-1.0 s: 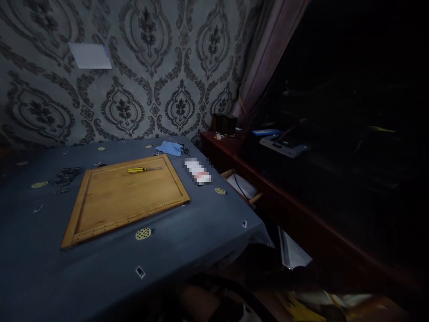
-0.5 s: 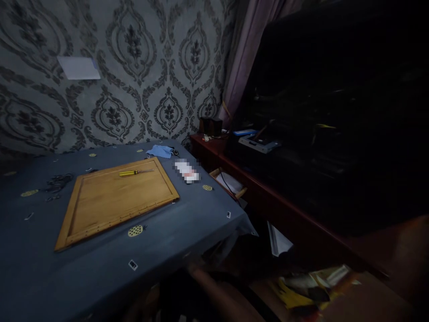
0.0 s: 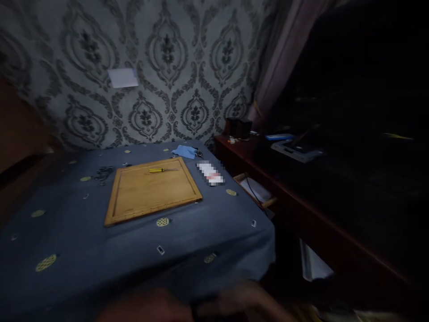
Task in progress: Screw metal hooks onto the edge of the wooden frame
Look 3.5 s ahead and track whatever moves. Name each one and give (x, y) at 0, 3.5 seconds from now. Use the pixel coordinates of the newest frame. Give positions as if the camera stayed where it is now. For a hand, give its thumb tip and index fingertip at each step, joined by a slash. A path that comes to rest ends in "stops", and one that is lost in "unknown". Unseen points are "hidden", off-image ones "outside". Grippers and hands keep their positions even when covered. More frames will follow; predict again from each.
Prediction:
right hand: (198, 312)/(194, 304) (125, 141)/(128, 143)

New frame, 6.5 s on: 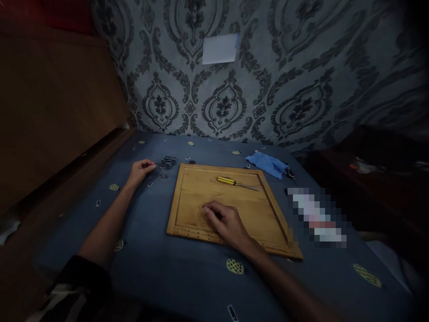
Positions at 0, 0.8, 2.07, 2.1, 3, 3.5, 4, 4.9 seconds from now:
silver metal hook: hidden (164, 182) (191, 208) (191, 209) (192, 207) (193, 207) (194, 207) (189, 204)
left hand: (155, 163)/(154, 160) (160, 181)/(159, 177) (180, 190)/(180, 185) (177, 186)/(177, 180) (161, 182)/(160, 175) (162, 182)/(162, 174) (160, 178)/(159, 169) (190, 212)/(191, 195)
right hand: (207, 208)/(202, 213) (205, 208)/(202, 213) (197, 217)/(196, 221) (197, 217)/(196, 221) (198, 217)/(196, 220) (198, 216)/(197, 220) (199, 216)/(197, 220) (189, 210)/(192, 216)

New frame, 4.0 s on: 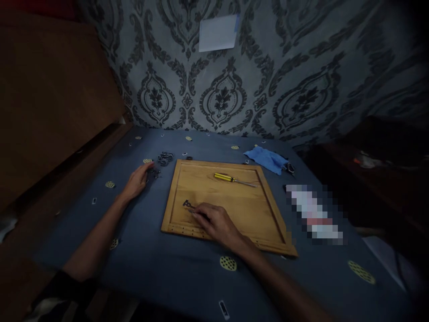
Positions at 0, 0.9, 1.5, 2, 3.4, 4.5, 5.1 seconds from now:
silver metal hook: (188, 205) (183, 199) (173, 200) (176, 204) hidden (159, 202) (159, 202)
left hand: (155, 175)/(155, 166) (183, 210)/(185, 192) unknown
right hand: (193, 213)/(191, 217) (182, 208)/(186, 214) (177, 210)/(177, 218) (181, 209)/(178, 212) (190, 207)/(187, 209) (190, 209)/(187, 212) (189, 209)/(187, 213)

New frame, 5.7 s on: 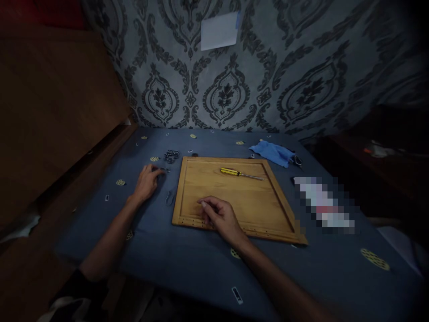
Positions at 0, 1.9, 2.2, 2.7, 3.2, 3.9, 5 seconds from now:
silver metal hook: (169, 197) (169, 197) (169, 197) (162, 197) (167, 206) (175, 222) (180, 224)
right hand: (200, 201)/(197, 205) (198, 204)/(196, 206) (198, 206)/(195, 207) (197, 208)/(191, 209) (187, 222)/(186, 221) (182, 231)/(177, 221) (191, 217)/(187, 219)

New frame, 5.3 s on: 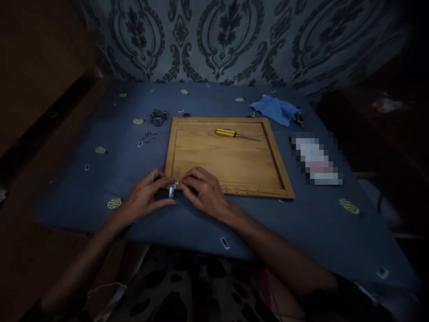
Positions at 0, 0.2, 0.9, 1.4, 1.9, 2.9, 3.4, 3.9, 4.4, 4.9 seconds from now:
right hand: (182, 183)/(179, 187) (182, 185)/(177, 186) (181, 192)/(175, 190) (179, 194)/(174, 192) (180, 194)/(174, 193) stops

